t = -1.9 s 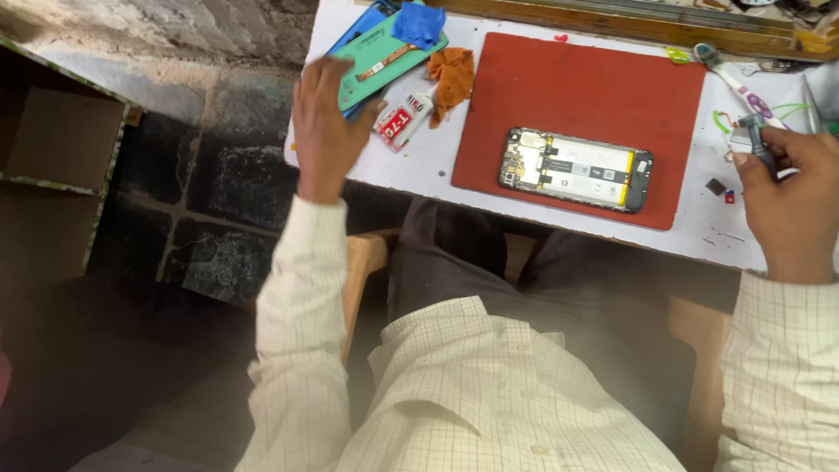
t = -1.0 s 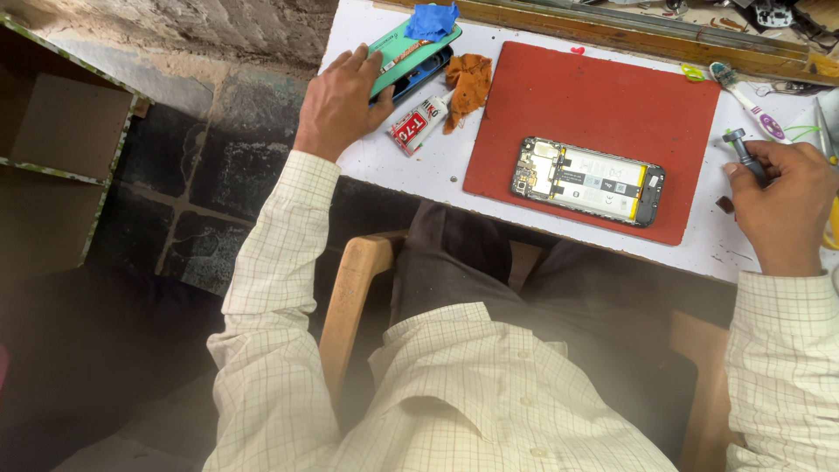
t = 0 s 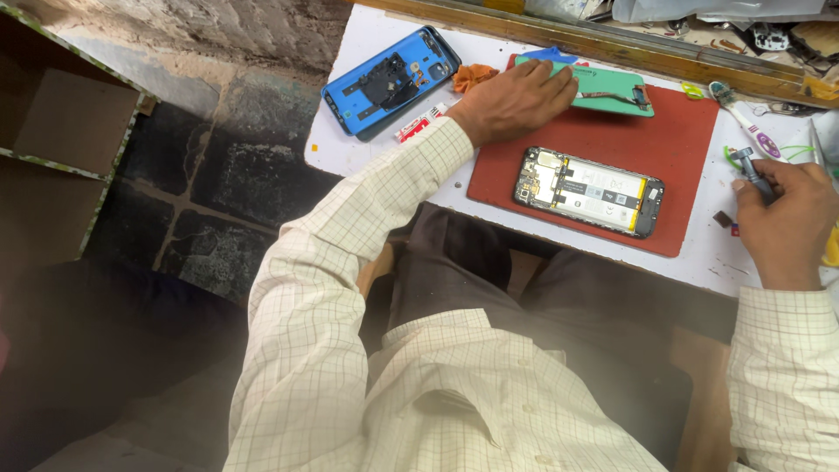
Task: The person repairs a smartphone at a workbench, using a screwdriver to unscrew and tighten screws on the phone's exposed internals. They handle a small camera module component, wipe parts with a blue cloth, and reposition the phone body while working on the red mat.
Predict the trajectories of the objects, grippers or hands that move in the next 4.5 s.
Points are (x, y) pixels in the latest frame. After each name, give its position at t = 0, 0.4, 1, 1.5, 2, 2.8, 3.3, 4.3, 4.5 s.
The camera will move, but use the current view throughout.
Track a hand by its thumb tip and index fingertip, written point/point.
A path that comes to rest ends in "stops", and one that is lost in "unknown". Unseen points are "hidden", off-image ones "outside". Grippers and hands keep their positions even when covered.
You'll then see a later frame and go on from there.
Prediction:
green phone display panel: (590, 89) (548, 97) stops
grey precision screwdriver: (756, 178) (760, 177) (756, 173) (750, 175) (738, 175) (712, 177) stops
black plastic motherboard cover: (387, 81) (387, 81) (389, 69) (390, 63) (371, 60) (339, 76) (327, 97) (371, 117) (412, 141)
small camera module: (417, 79) (417, 79) (417, 79) hidden hidden hidden (423, 59) (528, 94) (631, 136)
left hand: (556, 99)/(579, 69) (490, 72)/(497, 54) (393, 93)/(368, 47) (383, 70)/(379, 56) (361, 70)/(359, 59) (312, 85)/(318, 68) (304, 106)/(307, 94) (349, 111)/(353, 98) (387, 134)/(394, 122)
right hand: (744, 189)/(759, 174) (746, 187)/(760, 176) (742, 177)/(756, 164) (743, 186)/(750, 169) (668, 158)/(677, 139) (417, 84)/(422, 73) (426, 54)/(429, 50) (543, 98)/(540, 82) (635, 143)/(636, 131)

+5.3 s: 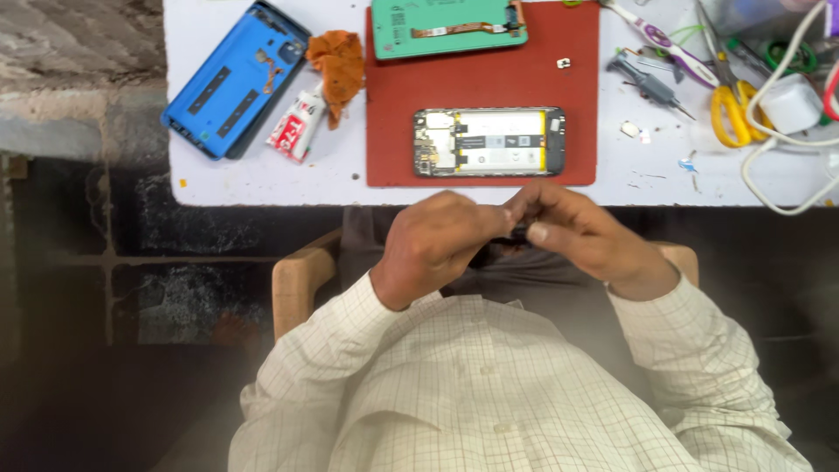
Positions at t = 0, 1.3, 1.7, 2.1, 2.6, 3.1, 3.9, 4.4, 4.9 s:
blue cloth: outside outside (420, 8) (386, 9) (382, 207) (419, 218) (418, 200) stops
grey precision screwdriver: (650, 87) (650, 87) (650, 87) (645, 102) (754, 99) (496, 223) (471, 210) (469, 208) (487, 203)
black plastic motherboard cover: (511, 236) (544, 84) stops
left hand: (494, 230)/(507, 220) outside/(373, 0) outside outside (378, 186)/(377, 168) (427, 195)/(423, 183) (427, 183)/(421, 171) stops
right hand: (532, 230)/(511, 219) (620, 107)/(624, 101) (663, 137)/(668, 133) (643, 122)/(654, 107) (714, 110)/(738, 88) (478, 219)/(482, 198) (458, 204)/(461, 182) (457, 201)/(461, 181) (469, 198)/(473, 177)

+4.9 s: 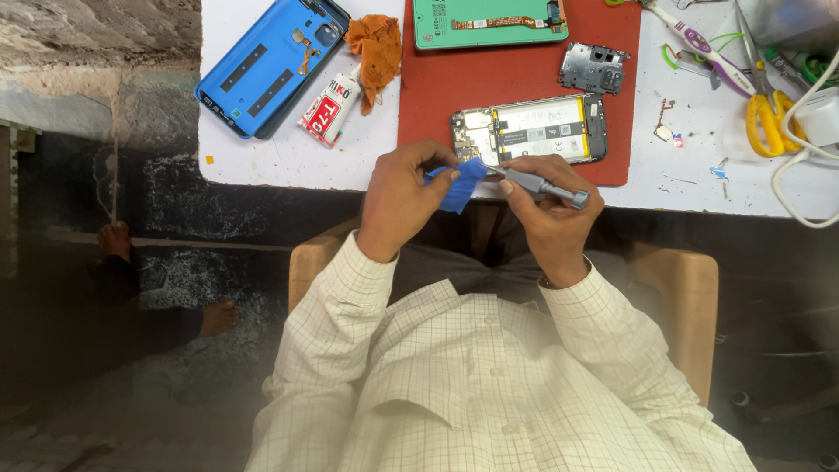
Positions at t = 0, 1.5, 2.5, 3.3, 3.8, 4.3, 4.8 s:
blue cloth: (460, 185) (460, 190) (458, 191) (459, 191) (512, 239) (666, 115) (645, 87)
grey precision screwdriver: (540, 186) (521, 203) (531, 202) (520, 201) (560, 197) (715, 72) (665, 32)
black plastic motherboard cover: (593, 68) (593, 68) (593, 68) (593, 68) (593, 68) (593, 68) (609, 50)
left hand: (456, 174)/(453, 159) (457, 171)/(450, 162) (457, 171)/(449, 164) (456, 172)/(449, 165) (514, 215)/(514, 203) (461, 188)/(447, 108) (462, 180)/(446, 107)
right hand: (503, 186)/(510, 163) (495, 195)/(500, 175) (499, 197)/(505, 176) (494, 190)/(499, 172) (542, 206)/(539, 194) (680, 93)/(709, 77) (626, 63)/(642, 33)

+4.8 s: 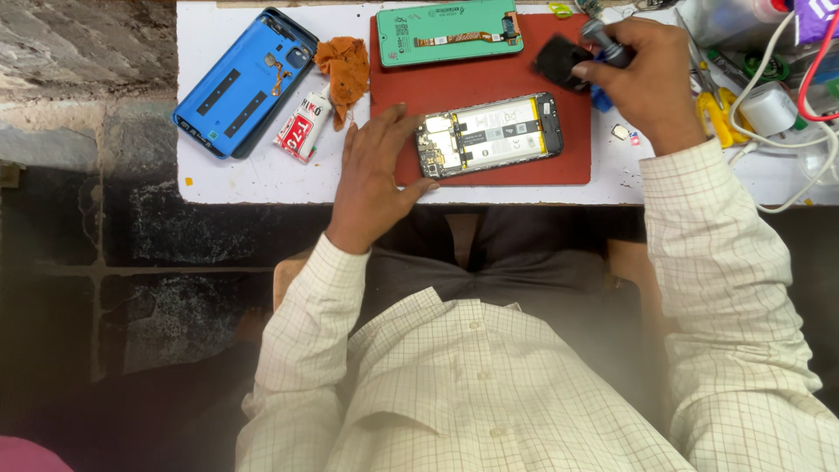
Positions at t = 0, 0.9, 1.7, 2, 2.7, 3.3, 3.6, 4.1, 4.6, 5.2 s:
blue cloth: (602, 94) (634, 252) (502, 242) (495, 237) (487, 231) (489, 223) (487, 228) (483, 233) (490, 231) (630, 116)
grey precision screwdriver: (606, 43) (697, 399) (562, 273) (645, 277) (555, 269) (556, 269) (551, 287) (533, 276) (540, 240) (656, 103)
black plastic motherboard cover: (562, 62) (551, 394) (489, 270) (483, 267) (478, 263) (477, 256) (464, 219) (462, 225) (468, 261) (425, 205)
left hand: (436, 186)/(416, 118) (487, 347)/(504, 310) (484, 233)/(497, 215) (480, 228)/(478, 209) (476, 226)/(472, 206) (472, 224)/(468, 202) (468, 225)/(461, 197) (466, 220)/(462, 203) (473, 212)/(467, 196) (419, 212)/(420, 169)
right hand: (583, 73)/(595, 45) (624, 282)/(664, 289) (507, 234)/(517, 231) (686, 303)/(615, 238) (499, 251)/(512, 235) (502, 252)/(515, 236) (505, 270)/(520, 256) (484, 252)/(498, 240) (510, 218)/(513, 206) (645, 112)/(661, 100)

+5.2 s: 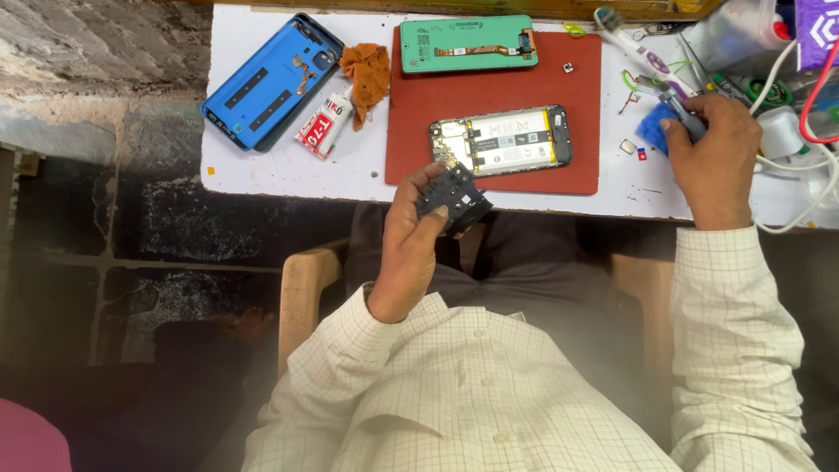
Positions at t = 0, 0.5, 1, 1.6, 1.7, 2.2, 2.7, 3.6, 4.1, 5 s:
grey precision screwdriver: (684, 115) (658, 126) stops
black plastic motherboard cover: (454, 199) (500, 244) (489, 282) (578, 223) (586, 220) (528, 166) (462, 155) (462, 149) (461, 149) (661, 92)
left hand: (442, 210)/(444, 167) (476, 240)/(478, 228) (465, 280)/(478, 271) (474, 206)/(465, 132) (475, 207)/(463, 133) (463, 191)/(462, 130) (436, 196)/(437, 151) (440, 189)/(443, 152) (440, 188)/(444, 153) (453, 196)/(430, 99)
right hand: (672, 124)/(689, 113) (532, 256)/(515, 238) (505, 315)/(491, 274) (585, 258)/(590, 210) (592, 255)/(599, 207) (532, 202)/(538, 142) (466, 180)/(450, 133) (465, 166)/(447, 126) (465, 163)/(446, 121) (687, 74)/(691, 67)

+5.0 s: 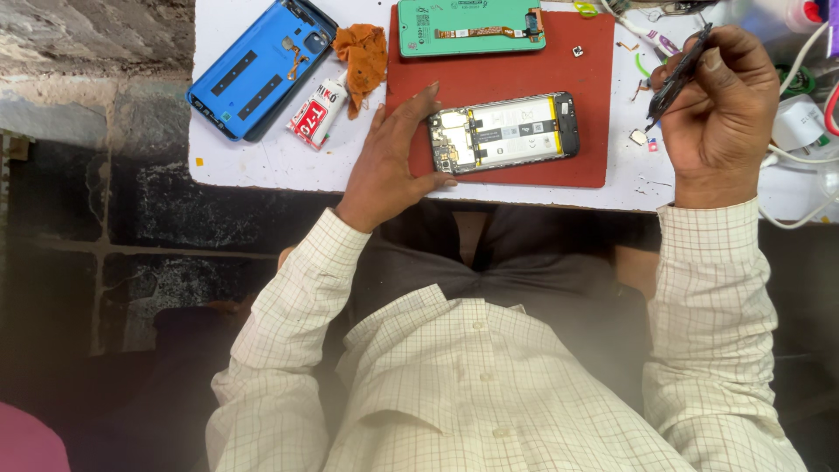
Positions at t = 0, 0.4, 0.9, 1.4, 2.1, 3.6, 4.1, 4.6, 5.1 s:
black plastic motherboard cover: (678, 76) (530, 105) (462, 130) (459, 133) (461, 136) (517, 77) (511, 63) (481, 91) (457, 157)
opened phone body with exposed battery: (503, 134) (502, 134) (503, 137) (503, 137) (506, 136) (501, 94) (500, 82) (517, 122) (508, 161)
left hand: (455, 187)/(431, 85) (451, 176)/(433, 82) (437, 179)/(444, 147) (434, 181)/(443, 149) (437, 184)/(446, 149) (492, 74)/(499, 43) (477, 67)/(482, 31) (468, 127)/(455, 83) (449, 192)/(450, 131)
right hand: (708, 56)/(713, 49) (561, 85)/(562, 63) (470, 104)/(465, 91) (460, 112)/(453, 97) (466, 149)/(450, 112) (530, 72)/(550, 51) (544, 61)/(547, 38) (500, 74)/(484, 58) (458, 133)/(450, 111)

